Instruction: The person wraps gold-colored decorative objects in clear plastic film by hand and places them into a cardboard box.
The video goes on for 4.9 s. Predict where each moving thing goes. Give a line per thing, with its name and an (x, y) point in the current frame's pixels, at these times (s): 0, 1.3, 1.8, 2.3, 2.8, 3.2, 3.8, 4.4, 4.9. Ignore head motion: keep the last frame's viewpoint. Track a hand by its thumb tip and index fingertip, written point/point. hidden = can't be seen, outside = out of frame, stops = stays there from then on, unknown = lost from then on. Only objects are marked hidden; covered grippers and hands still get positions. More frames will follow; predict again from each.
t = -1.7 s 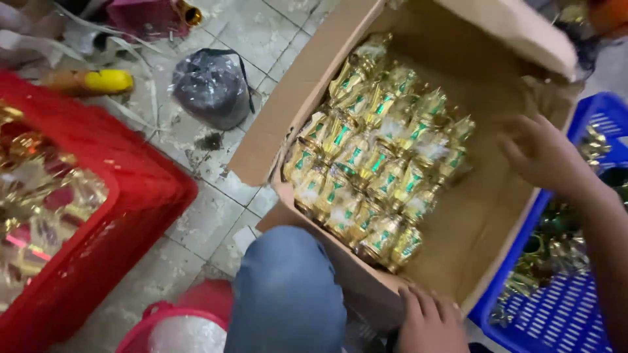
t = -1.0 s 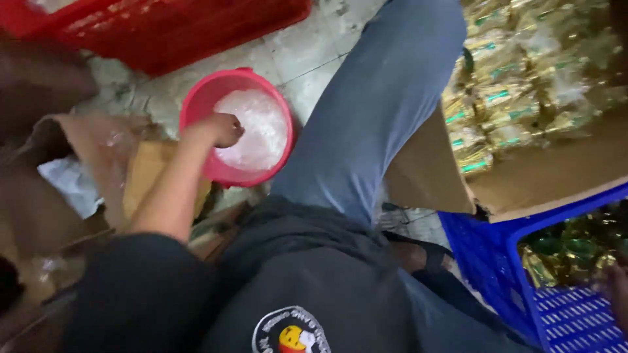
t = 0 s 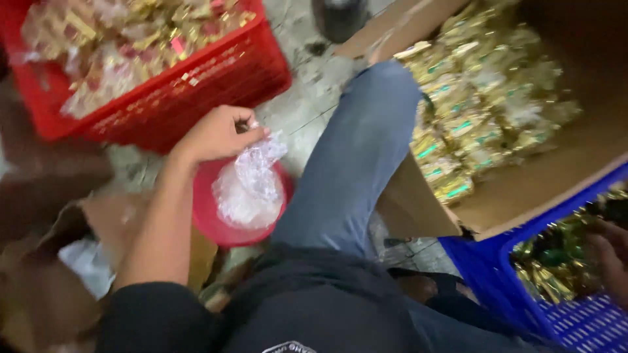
clear plastic bag: (259, 165) (612, 201) (530, 197) (513, 196) (552, 175) (546, 229) (532, 205) (535, 169) (523, 177)
left hand: (266, 132)/(241, 141) (529, 148)/(569, 142) (532, 199)/(541, 186) (513, 163)/(514, 191) (496, 176)/(539, 182) (510, 204)/(573, 206) (520, 237)/(565, 267) (502, 142)/(559, 148) (496, 151)/(548, 149)
right hand: (592, 235)/(584, 224) outside (495, 210)/(491, 214) (500, 214)/(502, 208) (501, 204)/(536, 185) (491, 242)/(544, 219) (488, 210)/(503, 187) outside (502, 283)/(515, 290)

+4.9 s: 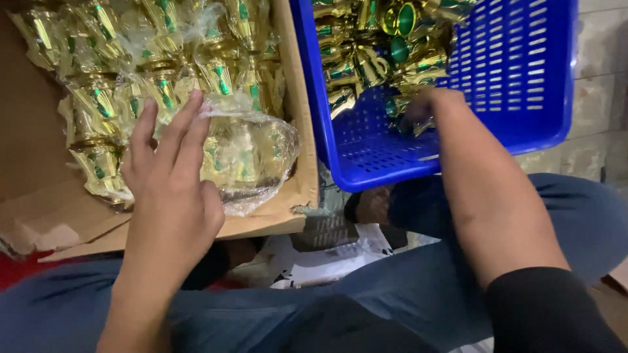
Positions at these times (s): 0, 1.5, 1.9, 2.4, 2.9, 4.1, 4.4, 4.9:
clear plastic bag: (245, 157) (202, 42) (187, 32) (153, 38) (126, 43) (281, 67) (298, 80) (273, 59)
gold trophy cup with green inlay: hidden (173, 116) (178, 119) (154, 137) (131, 141) (279, 138) (295, 144) (273, 126)
round gold trophy lid: hidden hidden hidden hidden hidden (362, 194) (374, 185) (365, 118)
left hand: (193, 182)/(209, 117) (219, 140)/(133, 98) (220, 139)/(143, 77) (201, 154)/(103, 90) (180, 164)/(85, 115) (278, 158)/(271, 101) (290, 169)/(291, 117) (279, 158)/(244, 85)
right hand: (399, 129)/(414, 110) outside/(374, 11) (367, 60)/(383, 58) (383, 99)/(388, 100) (392, 97)/(394, 106) (301, 165)/(301, 184) (309, 164)/(342, 186) (348, 70)/(309, 79)

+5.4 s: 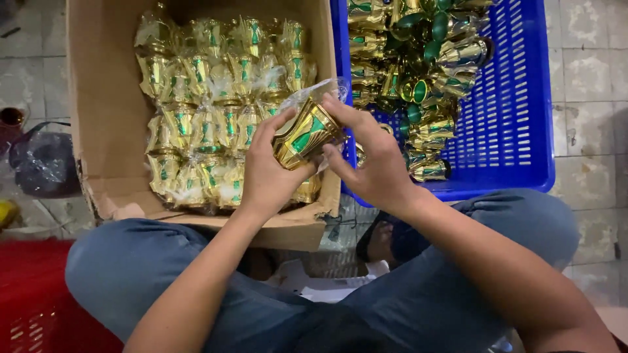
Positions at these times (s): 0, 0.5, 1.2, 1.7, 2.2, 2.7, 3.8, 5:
clear plastic bag: (319, 93) (297, 106) (279, 113) (271, 109) (292, 100) (255, 121) (287, 142) (339, 164)
gold trophy cup with green inlay: (307, 134) (304, 137) (323, 136) (328, 136) (344, 153) (351, 161) (300, 175) (294, 169)
round gold trophy lid: (361, 152) (332, 118) (342, 113) (347, 118) (381, 160) (397, 176) (311, 177) (299, 167)
left hand: (321, 161)/(292, 107) (326, 164)/(292, 106) (267, 122)/(256, 92) (246, 116)/(237, 79) (236, 123)/(238, 88) (266, 129)/(267, 104) (266, 179)/(289, 117) (287, 197)/(299, 130)
right hand: (331, 142)/(325, 98) (316, 155)/(324, 96) (332, 150)/(338, 89) (333, 153)/(342, 101) (336, 181)/(377, 165) (344, 197)/(405, 166) (302, 199)/(301, 172) (300, 182)/(290, 157)

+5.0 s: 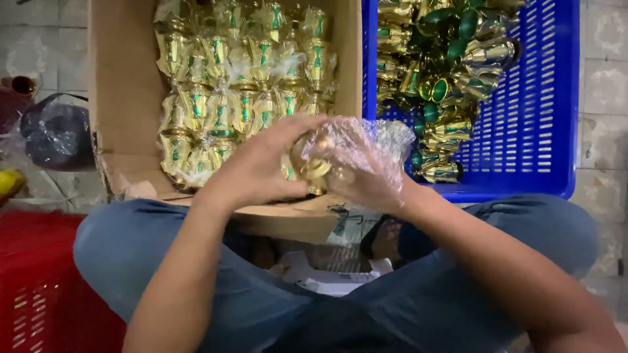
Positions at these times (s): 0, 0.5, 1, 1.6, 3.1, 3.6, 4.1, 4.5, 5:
clear plastic bag: (361, 157) (340, 149) (320, 124) (330, 135) (319, 155) (355, 180) (341, 185) (337, 191) (343, 191)
gold trophy cup with green inlay: (314, 159) (300, 159) (276, 144) (292, 154) (318, 161) (362, 190) (347, 194) stops
round gold trophy lid: (319, 157) hidden hidden hidden hidden (334, 178) (321, 183) (319, 187) (317, 192)
left hand: (306, 186)/(323, 119) (311, 174)/(307, 141) (305, 141)/(281, 133) (311, 151)/(297, 126) (279, 107)/(291, 119) (336, 135)/(343, 151) (343, 149)/(334, 118) (353, 178)/(330, 166) (344, 141)/(307, 155)
right hand: (318, 173)/(311, 146) (327, 178)/(312, 153) (341, 160)/(335, 152) (366, 122)/(355, 115) (318, 198)/(311, 199) (354, 131)/(365, 144) (343, 175)/(327, 162) (349, 177)/(317, 175) (340, 154)/(339, 156)

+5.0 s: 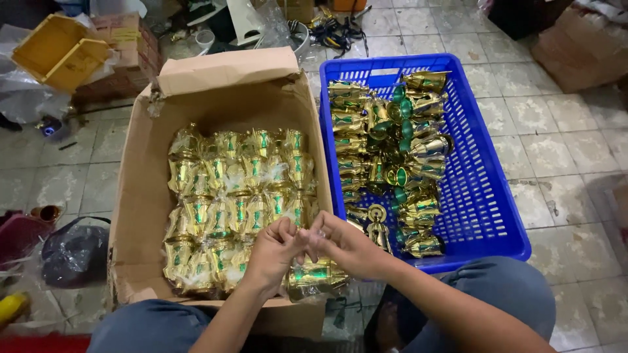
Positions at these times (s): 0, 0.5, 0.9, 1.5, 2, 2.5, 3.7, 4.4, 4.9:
clear plastic bag: (314, 273) (307, 248) (312, 239) (299, 248) (290, 229) (297, 246) (305, 223) (301, 204) (182, 142)
gold trophy cup with green inlay: (314, 276) (307, 258) (311, 246) (292, 254) (288, 235) (301, 248) (308, 231) (303, 208) (182, 145)
round gold trophy lid: (292, 277) hidden hidden hidden (270, 241) (295, 247) (301, 215) (297, 191) (184, 134)
left hand: (311, 230)/(283, 245) (299, 223)/(288, 239) (307, 234)/(300, 232) (300, 228)/(297, 237) (260, 209)/(259, 219) (263, 218)/(264, 230) (320, 254)/(306, 238) (298, 232)/(290, 224) (193, 156)/(176, 159)
right hand: (306, 241)/(307, 243) (305, 236)/(306, 215) (311, 231)/(304, 228) (309, 236)/(316, 233) (313, 232)/(318, 231) (297, 267)/(293, 223) (312, 220)/(300, 217) (306, 241)/(316, 208) (353, 309)/(339, 271)

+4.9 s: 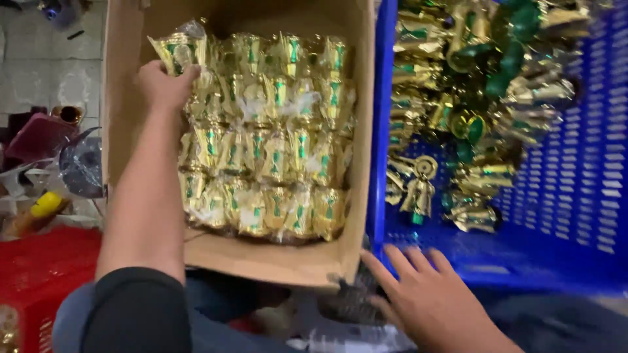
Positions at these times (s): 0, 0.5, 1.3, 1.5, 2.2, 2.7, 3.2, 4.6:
clear plastic bag: (182, 51) (211, 25) (218, 38) (216, 43) (216, 43) hidden hidden hidden
gold trophy cup with green inlay: (182, 55) (211, 28) (218, 39) (217, 44) (217, 44) hidden hidden hidden
round gold trophy lid: (182, 38) (212, 12) (221, 23) (217, 26) (217, 26) hidden hidden hidden
small gold trophy stem with ring: (420, 192) (420, 192) (420, 192) (420, 192) (420, 192) (420, 192) (420, 192) (437, 208)
left hand: (200, 70)/(177, 73) (224, 38)/(191, 32) (222, 48)/(178, 42) (183, 49)/(166, 39) (205, 221)/(214, 167) (290, 245)/(300, 218) (282, 240)/(288, 208) (288, 252)/(291, 221)

